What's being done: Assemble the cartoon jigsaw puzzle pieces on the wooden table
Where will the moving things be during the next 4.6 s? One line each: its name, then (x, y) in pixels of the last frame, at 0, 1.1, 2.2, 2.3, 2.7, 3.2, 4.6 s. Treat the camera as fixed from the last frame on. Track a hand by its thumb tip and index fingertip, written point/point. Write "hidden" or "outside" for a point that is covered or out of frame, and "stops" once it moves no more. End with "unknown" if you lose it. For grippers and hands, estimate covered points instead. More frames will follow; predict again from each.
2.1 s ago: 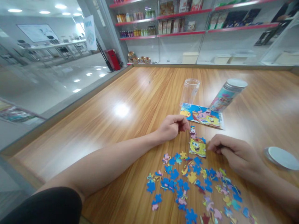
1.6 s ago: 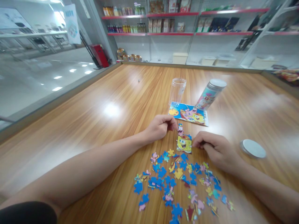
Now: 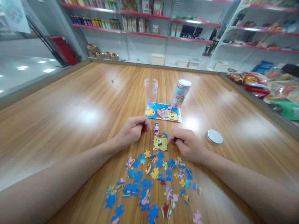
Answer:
left hand: (143, 128)/(149, 132) (144, 128)/(150, 133) (154, 141)/(160, 144) stops
right hand: (180, 142)/(170, 146) (168, 172)/(163, 174) (162, 181)/(155, 161) (164, 163)/(159, 153) (170, 140)/(167, 139) (170, 139)/(167, 140) (170, 141)/(167, 142)

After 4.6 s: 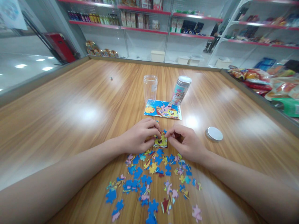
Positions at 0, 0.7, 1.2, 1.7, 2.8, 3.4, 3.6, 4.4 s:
yellow puzzle piece: (153, 168) (153, 168) (153, 168) (153, 168) (153, 168) (153, 168) (153, 168) (150, 175)
left hand: (154, 138)/(162, 140) (155, 137)/(162, 141) (154, 137)/(161, 141) (155, 135)/(161, 139) (153, 153)/(161, 118) (149, 150)/(162, 122) (150, 151)/(163, 123) (148, 165)/(165, 127)
right hand: (170, 138)/(167, 139) (156, 219)/(142, 198) (159, 214)/(146, 202) (157, 217)/(140, 183) (166, 159)/(158, 158) (166, 160)/(159, 160) (166, 161)/(158, 161) (168, 182)/(160, 182)

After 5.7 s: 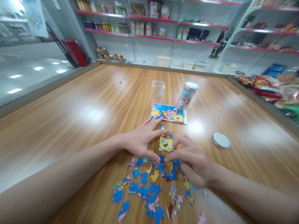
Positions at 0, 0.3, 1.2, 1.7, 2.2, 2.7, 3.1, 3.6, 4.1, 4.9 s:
right hand: (181, 162)/(167, 162) (183, 161)/(170, 162) (185, 163)/(176, 168) (186, 166)/(178, 172) (189, 152)/(189, 162) (187, 156)/(182, 166) (190, 148)/(187, 153) (189, 159)/(174, 152) (188, 170)/(162, 159) (186, 166)/(177, 165)

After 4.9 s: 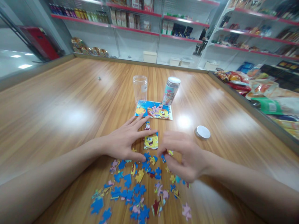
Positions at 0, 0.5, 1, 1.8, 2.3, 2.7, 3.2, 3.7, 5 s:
right hand: (170, 162)/(161, 162) (189, 174)/(196, 175) (181, 172)/(191, 171) (173, 219)/(189, 211) (167, 213)/(182, 205) (160, 199)/(179, 198) outside/(153, 222) (151, 218)/(147, 217) (149, 206)/(155, 208)

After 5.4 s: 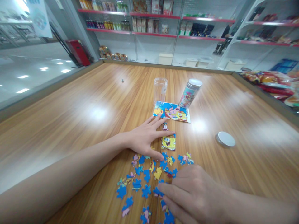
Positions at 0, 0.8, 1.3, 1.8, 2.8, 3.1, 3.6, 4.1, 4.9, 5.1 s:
left hand: (160, 162)/(175, 133) (162, 156)/(175, 130) (155, 151)/(174, 128) (145, 152)/(168, 125) (143, 126)/(141, 127) (145, 128)/(141, 128) (140, 162)/(143, 159) (141, 165)/(143, 168) (138, 169)/(139, 169) (138, 170)/(139, 170)
right hand: (168, 197)/(166, 194) (166, 192)/(153, 184) (168, 179)/(159, 177) (169, 181)/(157, 179) (183, 152)/(182, 161) (182, 154)/(181, 163) (179, 156)/(176, 161) stops

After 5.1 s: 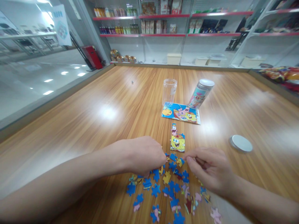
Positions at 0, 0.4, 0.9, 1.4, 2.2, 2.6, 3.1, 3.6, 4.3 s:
left hand: (148, 169)/(149, 169) (146, 170)/(150, 168) (147, 167)/(148, 170) (150, 178)/(153, 185) (161, 195)/(159, 188) (160, 193)/(158, 189) (164, 188)/(160, 189) (167, 177)/(164, 179) (173, 168)/(171, 168)
right hand: (190, 158)/(185, 163) (189, 159)/(186, 163) (189, 159)/(186, 163) (188, 163)/(185, 165) (189, 165)/(185, 168) (189, 166)/(187, 170) (190, 166)/(186, 170) (189, 167)/(185, 168) (185, 170)/(183, 166)

